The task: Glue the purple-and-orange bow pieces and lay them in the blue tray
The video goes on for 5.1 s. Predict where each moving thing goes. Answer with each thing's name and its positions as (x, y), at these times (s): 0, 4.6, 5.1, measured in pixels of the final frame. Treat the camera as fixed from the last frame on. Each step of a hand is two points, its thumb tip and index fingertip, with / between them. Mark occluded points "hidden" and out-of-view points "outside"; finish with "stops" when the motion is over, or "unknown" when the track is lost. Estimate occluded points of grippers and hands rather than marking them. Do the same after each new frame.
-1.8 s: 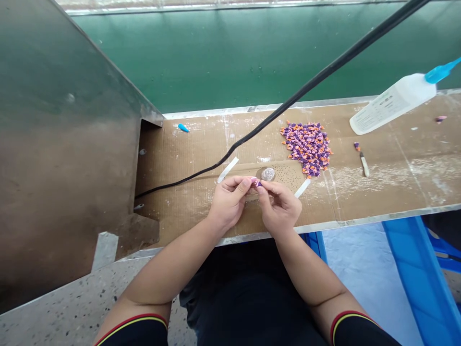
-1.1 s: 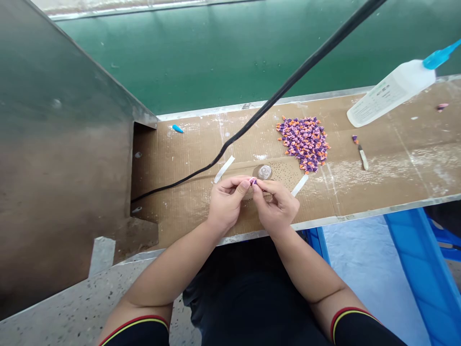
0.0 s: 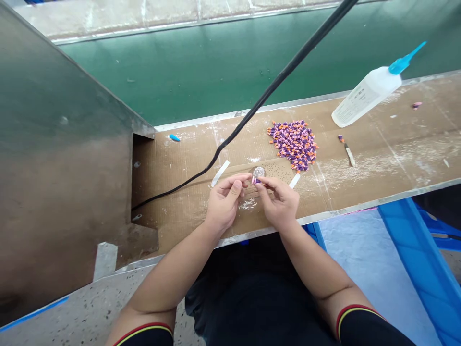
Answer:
right hand: (259, 184)/(254, 178) (307, 131)/(305, 127) (269, 133)/(268, 130)

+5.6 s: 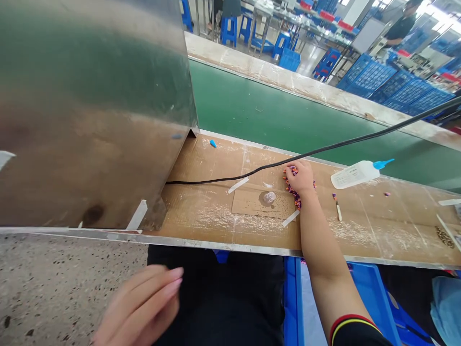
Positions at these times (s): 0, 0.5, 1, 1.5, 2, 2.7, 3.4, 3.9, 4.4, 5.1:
purple-and-orange bow piece: hidden (285, 185) (272, 194) (274, 188) (269, 187) (264, 188) (263, 189) (267, 188) stops
small pink disc: (176, 276) (273, 194) (263, 191) (262, 192) (264, 188) (261, 186) (262, 188) (266, 186) stops
left hand: (174, 284)/(179, 281) (270, 194)/(277, 193) (267, 191)/(267, 188) (266, 192)/(265, 190) (268, 187)/(262, 189) (263, 186)/(259, 188) (263, 189)/(262, 190) (267, 191)/(266, 189) (266, 191)/(265, 190) (266, 194)/(268, 185)
right hand: (287, 168)/(285, 168) (286, 183)/(284, 184) (276, 193)/(271, 196) (276, 189)/(274, 191) (267, 190)/(266, 187) (265, 191)/(262, 189) (264, 193)/(262, 191) (266, 193)/(265, 189) (267, 191)/(268, 188) (269, 189)/(267, 188)

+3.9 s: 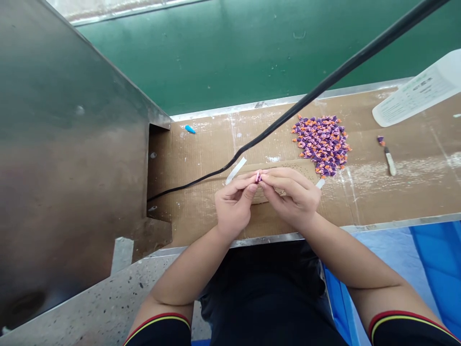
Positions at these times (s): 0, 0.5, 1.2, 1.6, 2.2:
purple-and-orange bow piece: (259, 178) (260, 178) (261, 176) (287, 214) (291, 217)
small pink disc: (257, 176) (257, 176) (259, 174) (285, 214) (290, 218)
left hand: (259, 184)/(260, 179) (257, 185)/(259, 179) (262, 185)/(261, 171) (249, 177)/(246, 162) (252, 177)/(247, 165)
right hand: (261, 183)/(255, 183) (261, 182)/(257, 183) (264, 177)/(259, 178) (288, 209)/(285, 214) (292, 220)/(284, 214)

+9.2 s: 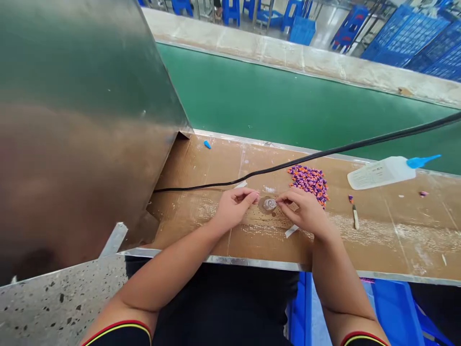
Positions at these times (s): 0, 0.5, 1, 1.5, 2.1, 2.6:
purple-and-orange bow piece: (277, 202) (270, 204) (271, 198) (264, 201) (262, 195) (262, 196)
right hand: (279, 202)/(275, 205) (272, 203)/(269, 205) (273, 199)/(271, 199) (268, 203)/(265, 202) (263, 199)/(261, 198) (263, 200)/(260, 198)

